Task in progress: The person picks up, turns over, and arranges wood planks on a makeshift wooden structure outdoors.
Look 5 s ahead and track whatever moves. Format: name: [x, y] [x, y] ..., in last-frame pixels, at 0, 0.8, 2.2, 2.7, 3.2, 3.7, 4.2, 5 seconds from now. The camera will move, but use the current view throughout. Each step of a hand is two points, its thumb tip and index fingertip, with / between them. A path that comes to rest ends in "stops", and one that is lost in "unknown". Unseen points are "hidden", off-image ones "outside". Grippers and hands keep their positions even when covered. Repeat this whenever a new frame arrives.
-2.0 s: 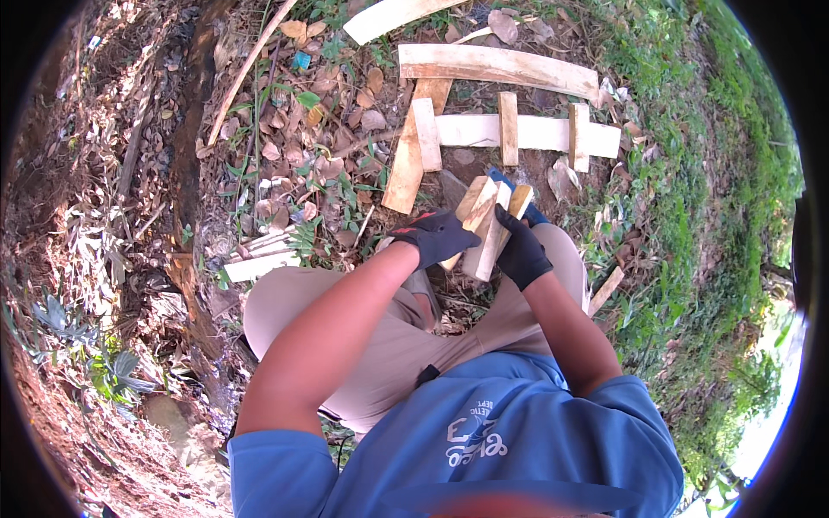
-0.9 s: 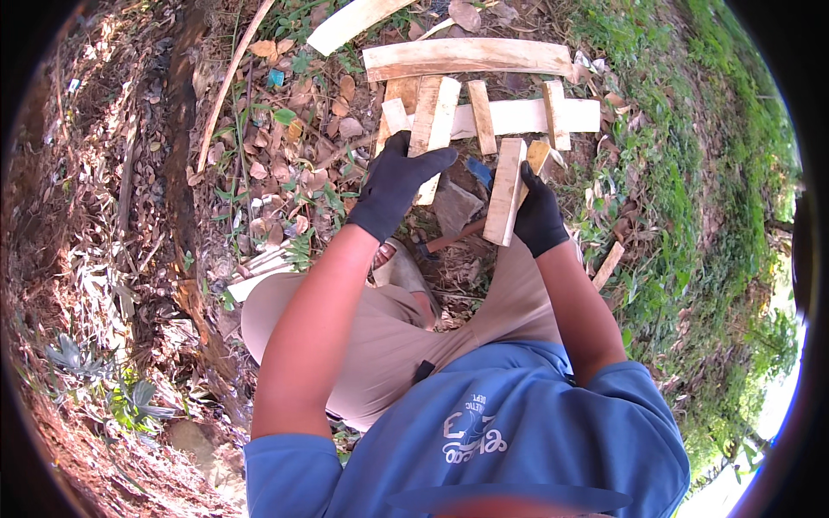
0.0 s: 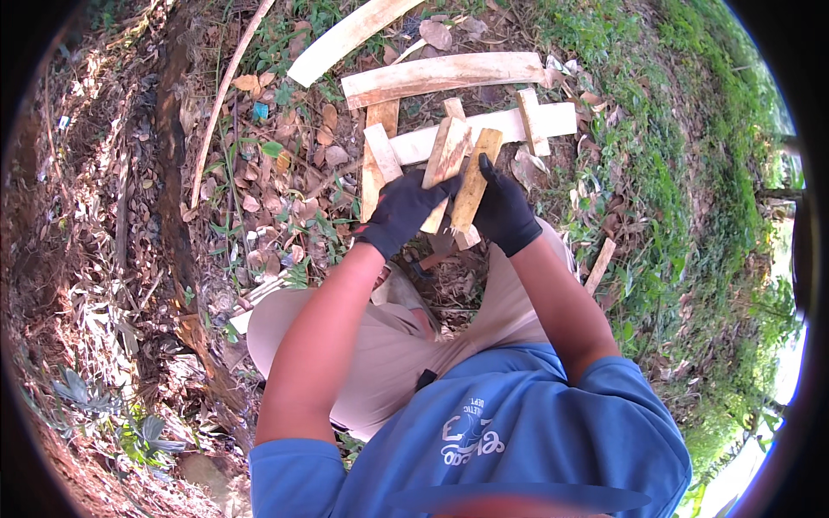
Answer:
short wood block with brown streaks: [443, 168] [442, 173] [448, 154] [440, 146] [434, 150] [438, 148] [444, 150] [450, 155]
short yellowish wood block: [475, 180] [461, 177] [478, 164] [505, 150] [544, 123] [536, 117] [536, 115] [541, 129]
left hand: [449, 185]/[436, 164] [466, 200]/[424, 188] [473, 170]/[449, 169] [463, 162]/[439, 169] [452, 168]/[422, 169] [455, 167]/[429, 172] [462, 172]/[431, 175] [464, 175]/[426, 173]
right hand: [484, 159]/[456, 156] [468, 179]/[448, 180] [480, 175]/[472, 159] [513, 161]/[495, 154] [546, 119]/[537, 126] [537, 124]/[544, 123] [538, 132]/[547, 120] [528, 130]/[552, 134]

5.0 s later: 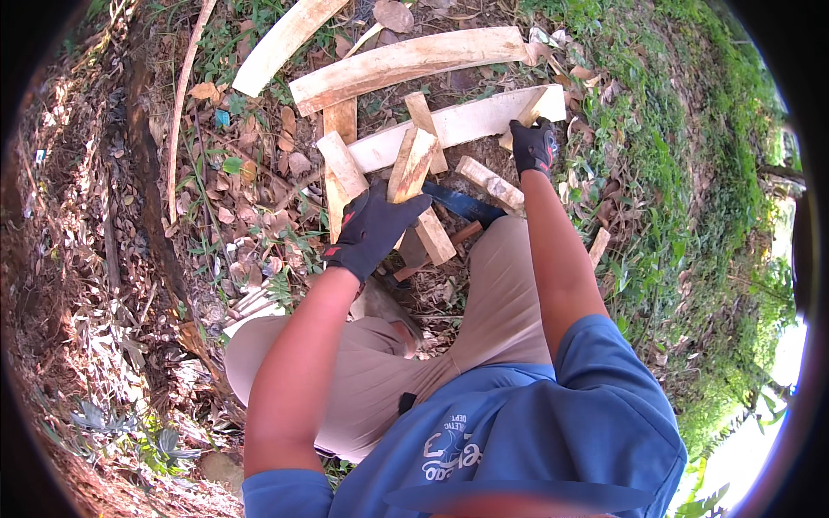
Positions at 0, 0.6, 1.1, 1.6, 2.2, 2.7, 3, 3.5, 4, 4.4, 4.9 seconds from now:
short wood block with brown streaks: [411, 170] [412, 171] [415, 172] [420, 175] [427, 180] [426, 181] [424, 182] [426, 183] [413, 200] [414, 229] [419, 250]
short yellowish wood block: [525, 117] [522, 110] [540, 110] [543, 102] [527, 111] stops
left hand: [426, 197]/[387, 189] [430, 201]/[395, 193] [430, 204]/[397, 194] [435, 204]/[402, 198] [442, 215]/[400, 195] [438, 215]/[400, 196] [436, 216]/[397, 203] [437, 217]/[398, 202] [406, 233]/[386, 216] [394, 254]/[387, 241] [400, 267]/[392, 253]
right hand: [509, 119]/[537, 120] [520, 128]/[518, 111] [540, 120]/[526, 115] [549, 126]/[562, 119] [522, 104]/[536, 97] [521, 132]/[538, 118] [520, 125]/[534, 113] [515, 128]/[534, 111] [499, 189]/[517, 164] [490, 191]/[501, 171] [494, 194]/[503, 173]

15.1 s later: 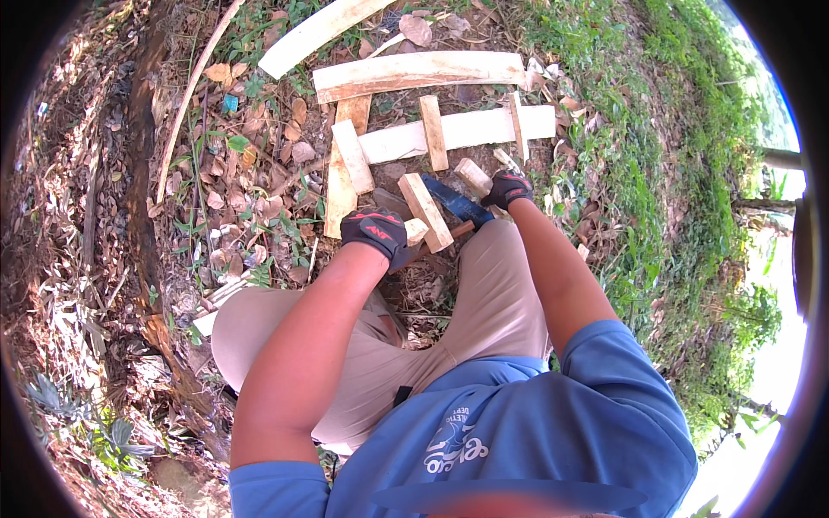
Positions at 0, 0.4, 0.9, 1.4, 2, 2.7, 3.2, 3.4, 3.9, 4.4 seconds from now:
short wood block with brown streaks: [414, 232] [415, 232] [415, 232] [415, 233] [419, 231] [412, 234] [406, 236] [390, 211] [333, 150] [348, 134]
short tan wood block: [434, 132] [434, 132] [434, 132] [434, 132] [434, 132] [434, 132] [419, 139] [413, 142] [406, 169] [406, 169]
left hand: [395, 243]/[387, 232] [393, 242]/[387, 230] [395, 244]/[387, 232] [395, 247]/[387, 235] [396, 242]/[396, 239] [396, 254]/[396, 246] [388, 252]/[383, 249] [373, 235]/[359, 225] [338, 176]/[315, 164] [357, 149]/[341, 143]
right hand: [482, 204]/[496, 188] [483, 205]/[495, 190] [483, 205]/[494, 189] [484, 205]/[492, 187] [485, 200]/[496, 181] [438, 150]/[471, 132] [421, 160]/[438, 146] [416, 168]/[430, 148] [448, 151]/[440, 119] [447, 156]/[448, 119]

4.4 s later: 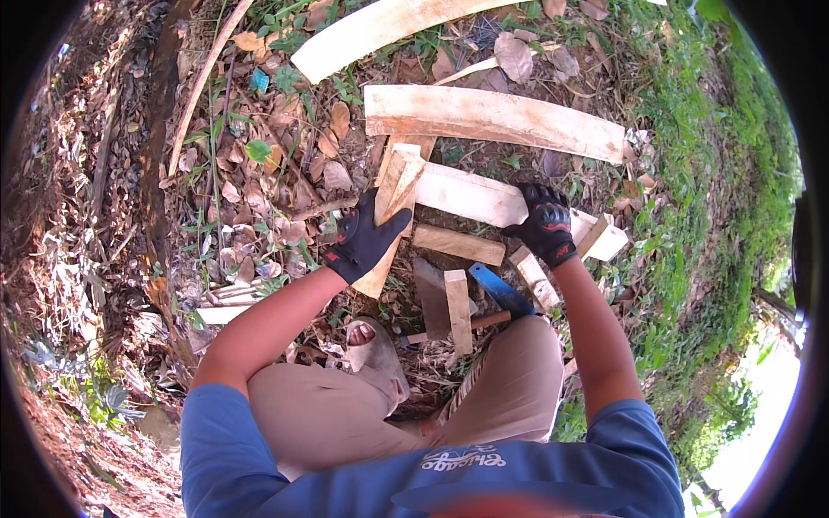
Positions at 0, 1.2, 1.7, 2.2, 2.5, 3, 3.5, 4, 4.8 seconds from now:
short wood block with brown streaks: [398, 185] [401, 244] [380, 214] [393, 211] [409, 217] [405, 227] [401, 227] [431, 222] [516, 199]
short yellowish wood block: [592, 238] [592, 238] [592, 238] [592, 238] [592, 238] [592, 238] [598, 209] [462, 239] [535, 203]
short tan wood block: [459, 243] [459, 243] [459, 243] [479, 216] [495, 229] [501, 210] stops
long white wood plank: [516, 207] [497, 89] [500, 98] stops
left hand: [406, 214]/[386, 192] [399, 277]/[385, 244] [383, 236]/[378, 228] [387, 229]/[391, 203] [397, 229]/[414, 204] [399, 215]/[408, 235] [412, 242]/[401, 233] [422, 233]/[427, 216] [393, 210]/[409, 210]
right hand: [507, 231]/[521, 185] [493, 116]/[507, 60] [469, 254]/[469, 226] [487, 225]/[491, 207] [474, 254]/[478, 217] [510, 224]/[523, 200] [598, 219]/[610, 204] [457, 236]/[488, 204] [507, 211]/[544, 178]

